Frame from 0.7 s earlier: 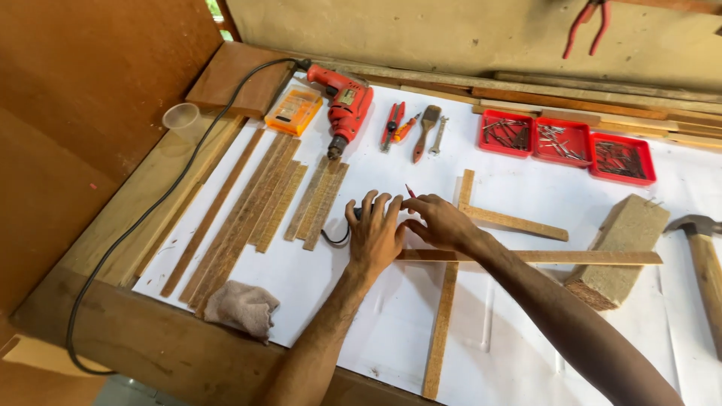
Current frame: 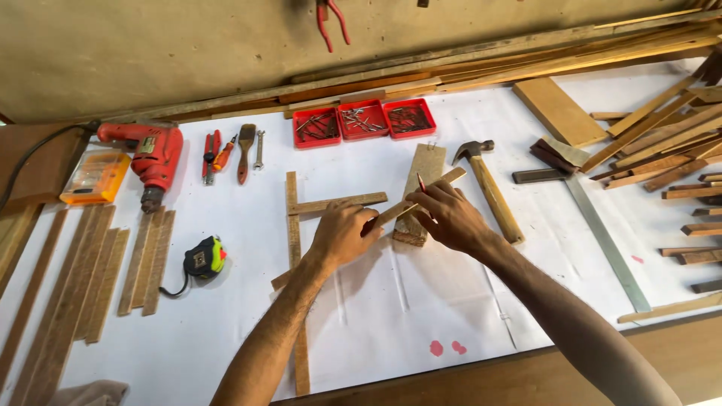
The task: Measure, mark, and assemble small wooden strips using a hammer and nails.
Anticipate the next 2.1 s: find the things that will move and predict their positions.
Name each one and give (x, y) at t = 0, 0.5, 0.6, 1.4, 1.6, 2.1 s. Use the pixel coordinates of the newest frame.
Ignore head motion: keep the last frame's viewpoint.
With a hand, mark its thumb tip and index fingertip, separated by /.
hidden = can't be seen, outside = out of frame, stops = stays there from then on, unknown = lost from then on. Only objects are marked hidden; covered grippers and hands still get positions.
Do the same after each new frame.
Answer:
long thin wooden strip: (375, 223) (413, 216) (408, 221) stops
red pencil: (421, 183) (520, 176) (527, 173) (529, 161) (536, 147) (490, 112)
metal try square with dark handle: (594, 223) (594, 223) (594, 223) (594, 223) (611, 225) (505, 142)
left hand: (385, 233)/(376, 220) (420, 214)/(419, 189) (439, 202)/(438, 183) (528, 182)/(526, 169) (538, 170)/(528, 153) (487, 121)/(480, 124)
right hand: (414, 216)/(409, 200) (502, 201)/(500, 185) (510, 199)/(508, 181) (537, 186)/(530, 177) (541, 169)/(531, 163) (508, 137)/(494, 118)

